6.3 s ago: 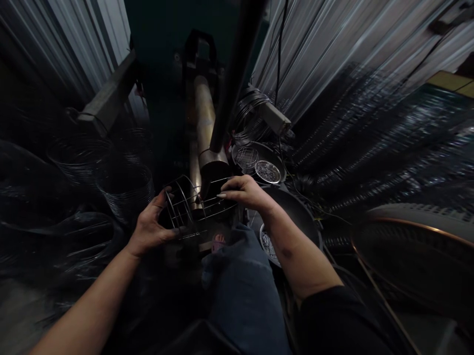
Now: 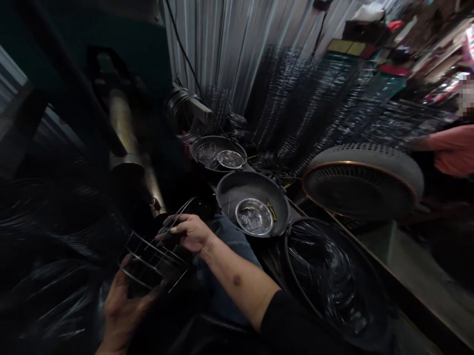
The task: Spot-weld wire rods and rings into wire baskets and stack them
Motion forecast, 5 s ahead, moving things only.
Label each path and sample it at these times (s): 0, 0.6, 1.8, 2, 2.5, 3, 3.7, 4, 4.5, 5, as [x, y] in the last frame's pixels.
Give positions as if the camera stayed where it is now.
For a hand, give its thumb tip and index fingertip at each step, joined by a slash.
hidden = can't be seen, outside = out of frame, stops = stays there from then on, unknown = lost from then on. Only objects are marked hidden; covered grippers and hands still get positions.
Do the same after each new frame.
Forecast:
wire basket frame: [157, 254] [160, 235] [153, 218] [153, 218] [152, 218] [151, 219] [152, 223] [148, 222] [147, 220] [148, 216]
left hand: [157, 279]/[134, 256] [164, 259]/[138, 233] [161, 240]/[132, 215] [160, 240]/[132, 216] [160, 240]/[131, 216] [159, 240]/[134, 216] [161, 244]/[135, 224] [161, 242]/[131, 222] [159, 236]/[132, 218] [160, 234]/[134, 217]
right hand: [168, 230]/[166, 223] [174, 203]/[180, 206] [160, 186]/[169, 190] [162, 187]/[169, 190] [161, 187]/[169, 190] [161, 187]/[169, 191] [165, 192]/[173, 197] [157, 193]/[168, 196] [152, 186]/[163, 190] [154, 186]/[162, 188]

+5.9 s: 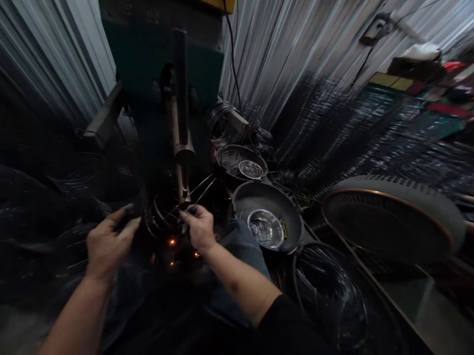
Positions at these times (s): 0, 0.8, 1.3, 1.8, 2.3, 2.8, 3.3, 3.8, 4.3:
wire basket frame: [174, 212] [181, 263] [185, 281] [193, 272] [194, 268] stops
left hand: [146, 216]/[138, 206] [185, 235]/[186, 224] [172, 215]/[175, 207] [174, 200]/[177, 199] [177, 196]/[181, 194] stops
right hand: [181, 212]/[186, 214] [207, 217]/[198, 214] [198, 204]/[190, 202] [197, 194]/[195, 198] [200, 192]/[194, 192] stops

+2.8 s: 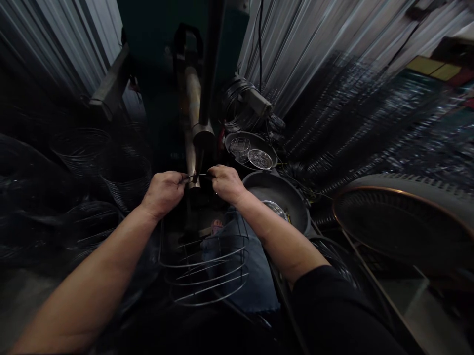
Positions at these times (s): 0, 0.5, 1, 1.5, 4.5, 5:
right hand: [212, 177]/[204, 177] [208, 177]/[204, 176] [211, 177]/[204, 174] [210, 177]/[205, 176] [266, 215]/[265, 211] [262, 217]/[262, 207]

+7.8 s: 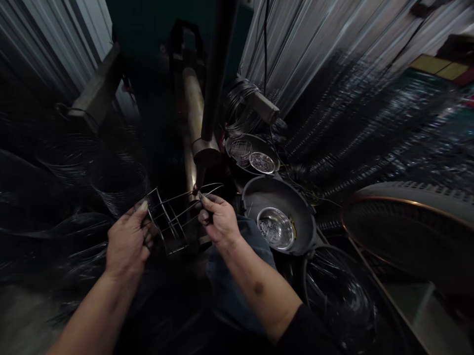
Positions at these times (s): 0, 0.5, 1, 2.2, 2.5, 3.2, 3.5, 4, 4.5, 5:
wire basket frame: [176, 217] [175, 215] [170, 210] [194, 272] [174, 269] [180, 251] [183, 243] [163, 252] [158, 248] [163, 233]
short wire rod: hidden hidden hidden hidden hidden hidden hidden [209, 227] [205, 225] [206, 209]
left hand: [152, 201]/[149, 206] [150, 197]/[149, 205] [145, 190]/[145, 198] [183, 324]/[194, 309] [181, 320]/[187, 306] unknown
right hand: [201, 198]/[203, 198] [217, 194]/[214, 186] [215, 185]/[208, 183] [198, 249]/[201, 257] [246, 211]/[247, 215] [277, 222]/[277, 221] [276, 239]/[274, 237] [209, 228]/[211, 229] [207, 232]/[210, 232] [207, 213]/[210, 217]

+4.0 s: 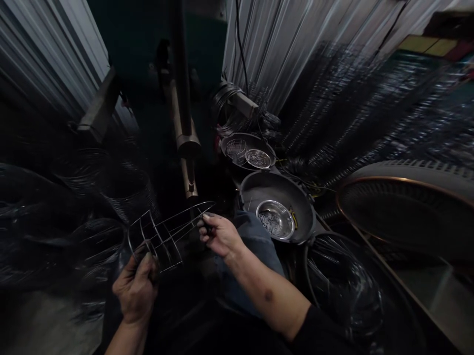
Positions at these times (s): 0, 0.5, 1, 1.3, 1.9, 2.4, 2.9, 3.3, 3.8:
wire basket frame: [163, 240] [159, 237] [162, 224] [168, 222] [181, 240] [176, 226] [170, 214] stops
short wire rod: [202, 216] [198, 214] [199, 201] [197, 199] [196, 221] [195, 208] [192, 190] [191, 189] hidden
left hand: [151, 252]/[146, 245] [149, 254]/[141, 245] [153, 240]/[147, 232] [153, 237]/[152, 232] [192, 236]/[190, 225] [186, 222]/[185, 209] [185, 204]/[185, 196] [184, 200]/[183, 199] [184, 193]/[181, 191]
right hand: [202, 217]/[205, 218] [200, 220]/[203, 221] [199, 204]/[203, 208] [201, 201]/[203, 203] [198, 221]/[199, 223] [197, 210]/[200, 213] [194, 195]/[198, 197] [193, 191]/[195, 192] [199, 206]/[201, 206]

